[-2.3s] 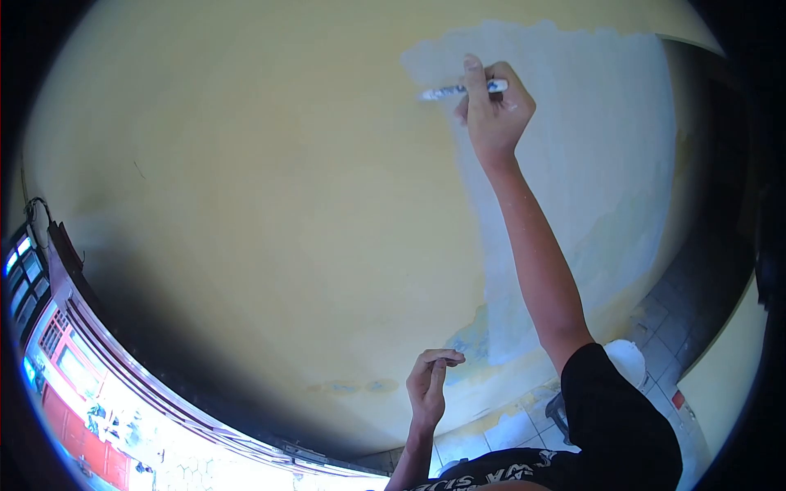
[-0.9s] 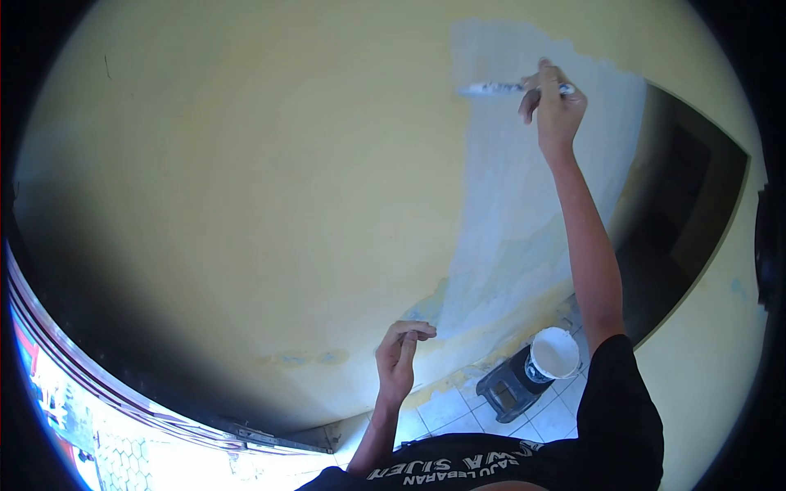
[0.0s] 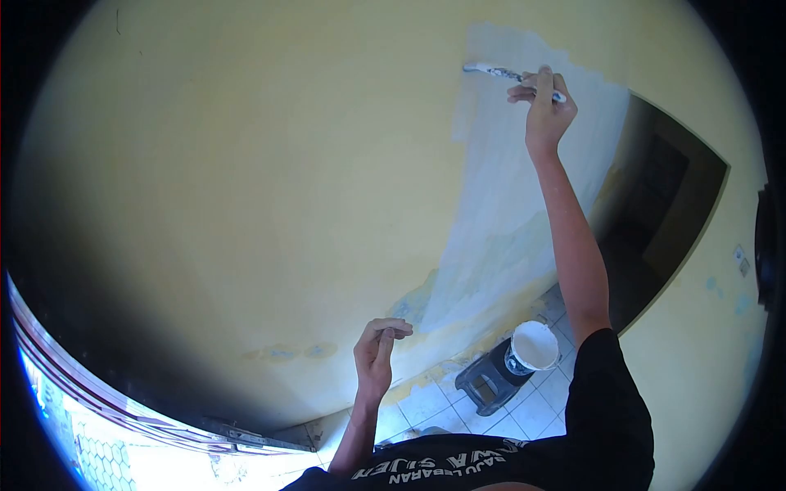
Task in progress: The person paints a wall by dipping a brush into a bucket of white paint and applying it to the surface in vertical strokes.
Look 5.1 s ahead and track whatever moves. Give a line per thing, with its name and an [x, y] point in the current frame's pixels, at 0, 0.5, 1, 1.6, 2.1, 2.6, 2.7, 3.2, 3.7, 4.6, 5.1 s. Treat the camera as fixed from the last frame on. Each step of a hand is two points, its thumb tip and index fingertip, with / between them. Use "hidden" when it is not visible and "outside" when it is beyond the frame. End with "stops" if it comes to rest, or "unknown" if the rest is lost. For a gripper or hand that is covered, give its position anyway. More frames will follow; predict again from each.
white paintbrush: [513, 77] [503, 80] [497, 108] [470, 148] [556, 288] [573, 316] [567, 321] [538, 352] [543, 350] [557, 332] [572, 160]
left hand: [391, 329]/[403, 323] [388, 327]/[399, 321] [386, 324]/[397, 318] [397, 323]/[407, 318] [518, 319]/[523, 313] [558, 298]/[561, 296] [563, 306]/[566, 304] [553, 321]/[554, 320] [554, 326]/[554, 325] [552, 329]/[552, 327] [512, 299]/[518, 292]
right hand: [539, 73]/[523, 86] [530, 66]/[515, 79] [517, 80]/[511, 102] [489, 118]/[493, 142] [560, 274]/[557, 278] [575, 310]/[574, 310] [568, 315]/[567, 316] [539, 349]/[537, 347] [545, 347]/[543, 346] [575, 313]/[568, 326] [593, 164]/[586, 161]

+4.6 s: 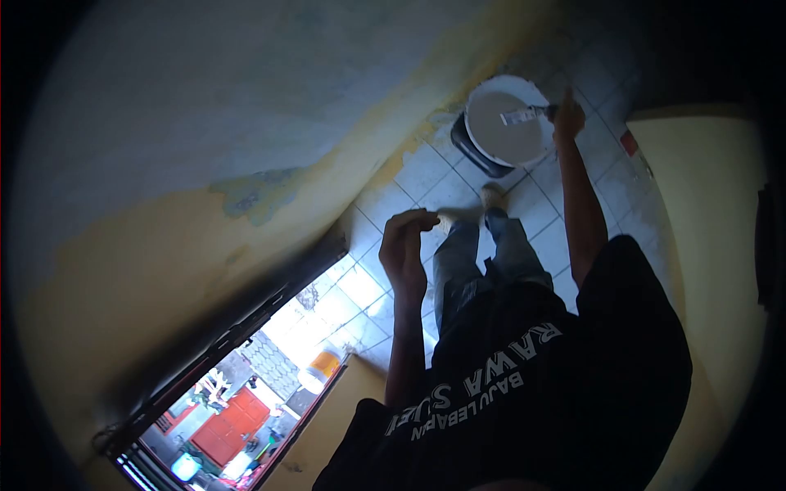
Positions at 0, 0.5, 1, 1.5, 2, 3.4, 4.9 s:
white paintbrush: [532, 113] [54, 136] hidden hidden hidden [61, 327] hidden
left hand: [414, 225]/[421, 213] [244, 310]/[246, 299] [192, 352]/[185, 350] [180, 337]/[175, 334] [180, 342]/[172, 340] [219, 358]/[212, 359] [257, 338]/[254, 336]

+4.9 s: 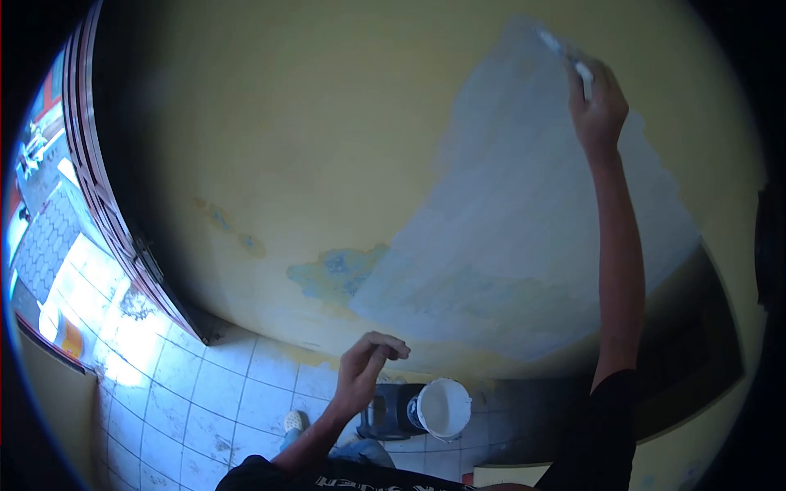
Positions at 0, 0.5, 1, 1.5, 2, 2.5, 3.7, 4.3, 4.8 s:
white paintbrush: [567, 55] [443, 258] [479, 409] [449, 408] [442, 408] [446, 407] [439, 419] [449, 417] [458, 412]
left hand: [384, 348]/[400, 347] [448, 394]/[457, 389] [439, 418]/[443, 419] [438, 414]/[440, 413] [423, 416]/[428, 414] [421, 418]/[424, 416] [416, 423]/[420, 421] stops
right hand: [564, 66]/[567, 55] [450, 265]/[451, 259] [490, 410]/[490, 409] [453, 408]/[454, 406] [447, 407]/[448, 405] [454, 404]/[454, 404] [446, 414]/[446, 412] [451, 406]/[453, 411] [466, 403]/[466, 409]

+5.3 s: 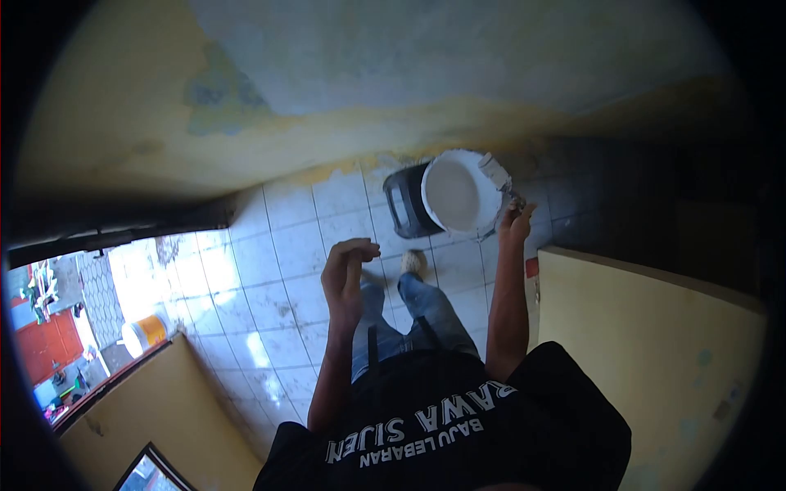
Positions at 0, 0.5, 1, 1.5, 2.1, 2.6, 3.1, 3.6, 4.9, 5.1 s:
white paintbrush: [506, 189] [434, 53] hidden hidden hidden [76, 63] [103, 59] hidden [90, 35] hidden
left hand: [356, 254]/[365, 243] [211, 286]/[216, 272] [179, 289]/[178, 272] [182, 251]/[179, 235] [184, 261]/[182, 247] [133, 237]/[125, 221] [141, 215]/[136, 199] unknown
right hand: [535, 202]/[520, 196] [495, 79]/[475, 68] unknown

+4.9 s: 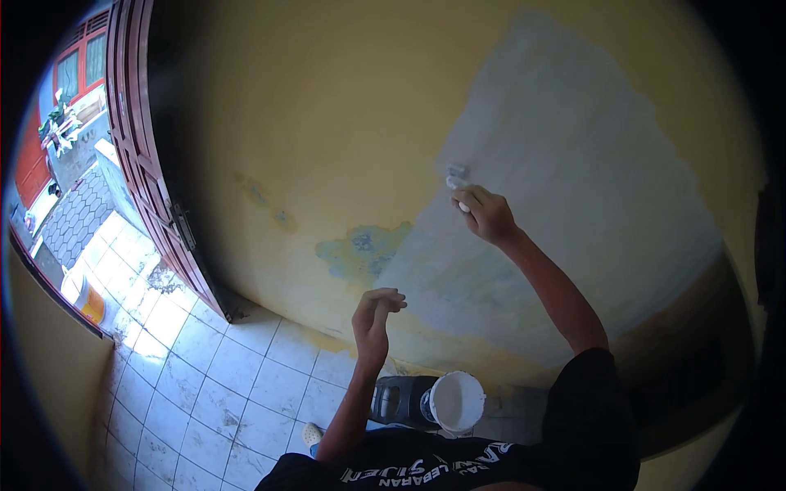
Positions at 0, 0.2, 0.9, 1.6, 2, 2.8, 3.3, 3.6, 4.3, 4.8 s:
white paintbrush: [458, 188] [489, 151] [565, 75] [560, 68] [541, 90] [437, 189] [429, 197] [438, 195] [443, 311] [462, 394]
left hand: [385, 301]/[393, 292] [383, 299]/[390, 291] [414, 282]/[420, 274] [443, 288]/[450, 281] [435, 303]/[441, 295] [349, 354]/[354, 347] [332, 362]/[338, 355] [324, 354]/[330, 347] [378, 372]/[384, 367] [444, 408]/[447, 403]
right hand: [466, 197]/[462, 194] [496, 160]/[493, 155] [576, 67]/[575, 68] [563, 68]/[562, 66] [538, 107]/[536, 105] [443, 189]/[441, 186] [429, 214]/[424, 212] [444, 199]/[441, 194] [448, 310]/[449, 309] [467, 392]/[467, 391]

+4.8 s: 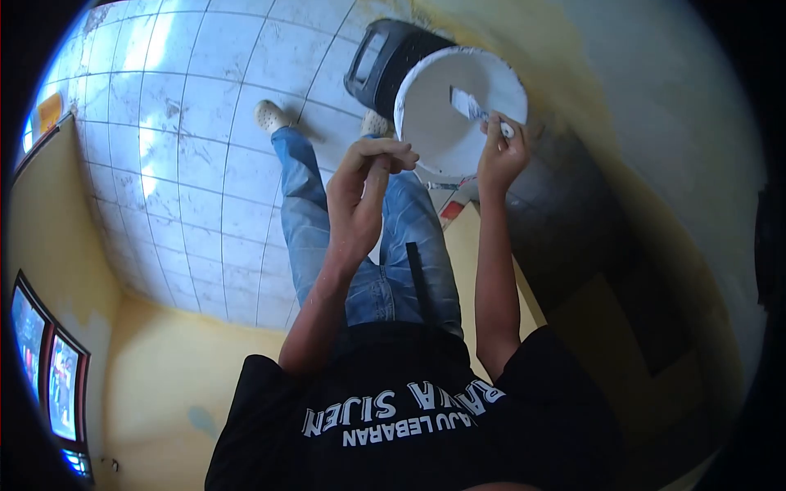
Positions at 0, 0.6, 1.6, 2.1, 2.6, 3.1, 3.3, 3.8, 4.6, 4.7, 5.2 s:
white paintbrush: [480, 114] [442, 97] [444, 125] [473, 132] [525, 153] [683, 425] hidden hidden hidden hidden hidden
left hand: [381, 156]/[399, 142] [373, 151]/[389, 138] [330, 170]/[343, 155] [358, 193]/[374, 177] [388, 346]/[407, 319] [112, 463]/[109, 467] unknown
right hand: [493, 117]/[494, 114] [451, 98]/[453, 97] [455, 114]/[455, 115] [487, 117]/[484, 126] [565, 170]/[554, 164] [685, 425]/[677, 441] unknown

